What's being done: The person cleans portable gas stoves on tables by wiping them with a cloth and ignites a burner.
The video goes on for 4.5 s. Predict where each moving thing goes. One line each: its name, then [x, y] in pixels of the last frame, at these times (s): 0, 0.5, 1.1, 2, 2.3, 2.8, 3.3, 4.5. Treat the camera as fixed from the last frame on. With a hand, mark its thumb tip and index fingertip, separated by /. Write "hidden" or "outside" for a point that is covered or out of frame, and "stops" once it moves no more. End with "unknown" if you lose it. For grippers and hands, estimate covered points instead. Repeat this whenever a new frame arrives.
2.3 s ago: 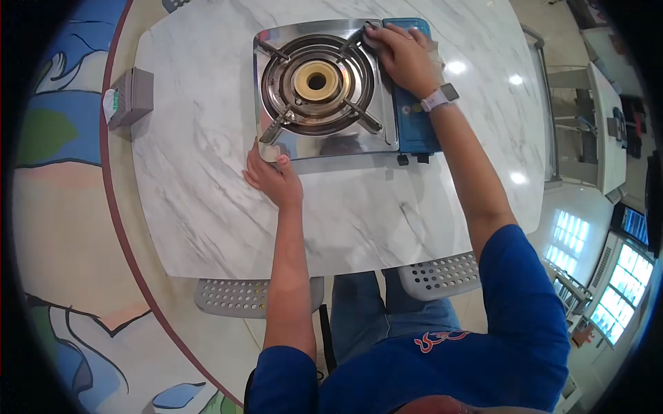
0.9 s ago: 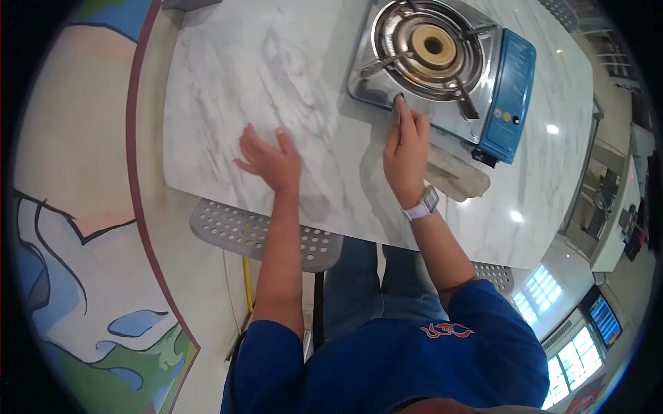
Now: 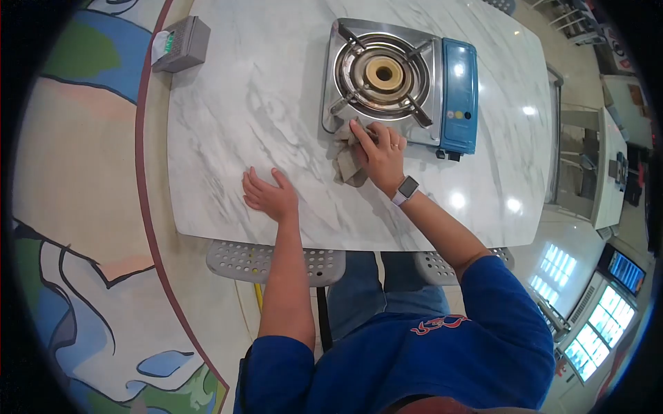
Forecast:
gray-beige cleaning cloth: [351, 155] [388, 164] [456, 259] [489, 350] [492, 361] hidden hidden hidden
left hand: [273, 170]/[251, 169] [274, 169]/[252, 168] [314, 209]/[288, 199] unknown
right hand: [359, 147]/[355, 122] [409, 155]/[412, 135] [489, 265]/[487, 253] [520, 350]/[525, 345] [496, 351]/[499, 348] [499, 339]/[499, 337] [501, 326]/[498, 326] [581, 246]/[580, 244]

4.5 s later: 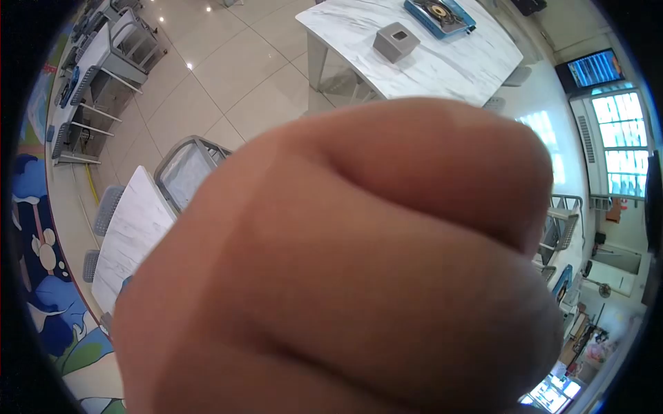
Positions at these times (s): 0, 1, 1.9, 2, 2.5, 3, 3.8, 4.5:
gray-beige cleaning cloth: hidden hidden [227, 10] [224, 14] [210, 10] [131, 38] [87, 85] [62, 84]
right hand: [413, 205]/[413, 201] [324, 46]/[321, 45] [227, 1]/[227, 3] [224, 4]/[226, 5] [208, 7]/[209, 8] [131, 33]/[131, 35] [84, 85]/[84, 87] [62, 80]/[62, 82]

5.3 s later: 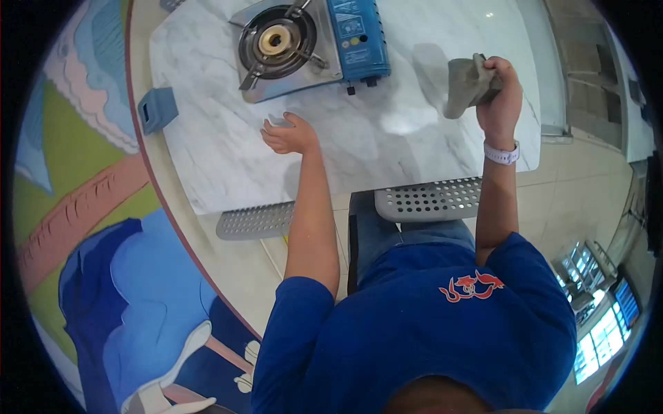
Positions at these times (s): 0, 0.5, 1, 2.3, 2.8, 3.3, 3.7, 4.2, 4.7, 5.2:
gray-beige cleaning cloth: [468, 84] [396, 51] [382, 18] [386, 13] [407, 39] stops
left hand: [285, 115]/[263, 124] [297, 106]/[275, 117] stops
right hand: [503, 64]/[485, 63] [391, 52]/[402, 36] [362, 5]/outside [386, 14]/[387, 7] [418, 27]/[418, 24] [391, 49]/[393, 45] stops

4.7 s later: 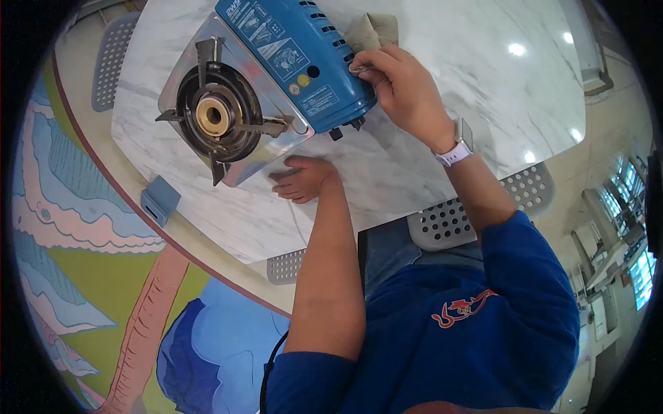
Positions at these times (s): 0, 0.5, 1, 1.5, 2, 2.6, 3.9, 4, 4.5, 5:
gray-beige cleaning cloth: [372, 37] [369, 36] [364, 30] [367, 28] [369, 23] stops
right hand: [367, 73]/[358, 66] [365, 67]/[358, 60] [354, 52]/[350, 47] [353, 51]/[346, 47] [351, 50]/[345, 46] [351, 51]/[342, 49] [333, 35]/[330, 32] [339, 38]/[335, 34] stops

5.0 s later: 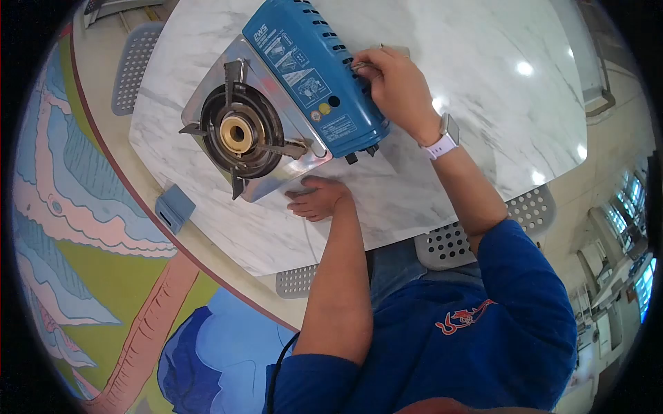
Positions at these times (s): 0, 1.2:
gray-beige cleaning cloth: [387, 54] [335, 41]
right hand: [361, 68]/[357, 66] [336, 38]/[333, 35]

